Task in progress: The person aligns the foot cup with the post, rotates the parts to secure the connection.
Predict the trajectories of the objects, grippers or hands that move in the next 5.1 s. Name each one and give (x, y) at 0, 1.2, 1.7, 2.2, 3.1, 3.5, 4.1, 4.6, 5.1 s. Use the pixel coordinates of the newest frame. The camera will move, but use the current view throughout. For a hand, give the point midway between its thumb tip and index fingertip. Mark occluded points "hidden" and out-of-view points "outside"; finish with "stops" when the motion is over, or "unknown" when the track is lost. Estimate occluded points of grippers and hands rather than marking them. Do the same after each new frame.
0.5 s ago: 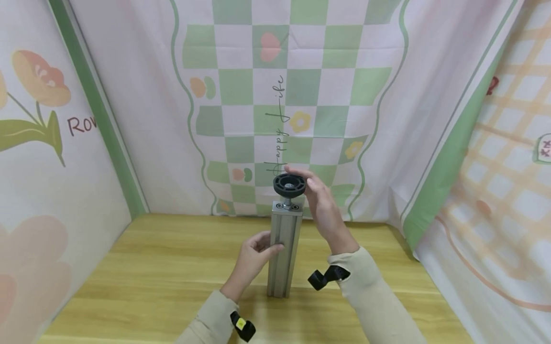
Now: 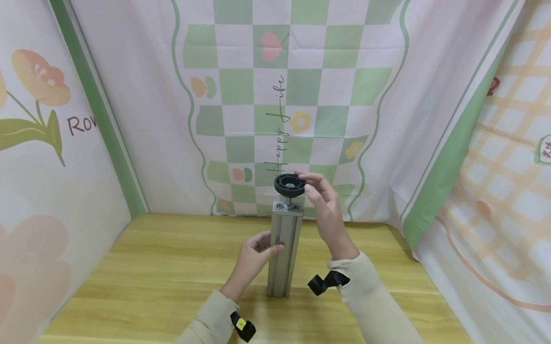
left hand: (293, 240) (293, 241) (293, 241) (293, 240) (293, 241) (293, 241) (293, 241) (292, 242) (299, 259)

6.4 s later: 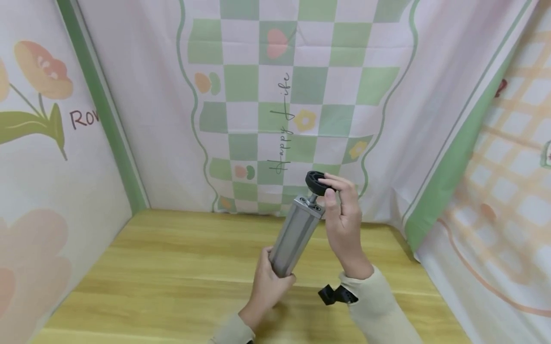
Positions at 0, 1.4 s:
black foot cup with threaded stem: (318, 183) (346, 278)
silver aluminum post: (294, 238) (281, 276)
left hand: (297, 262) (265, 276)
right hand: (336, 187) (356, 279)

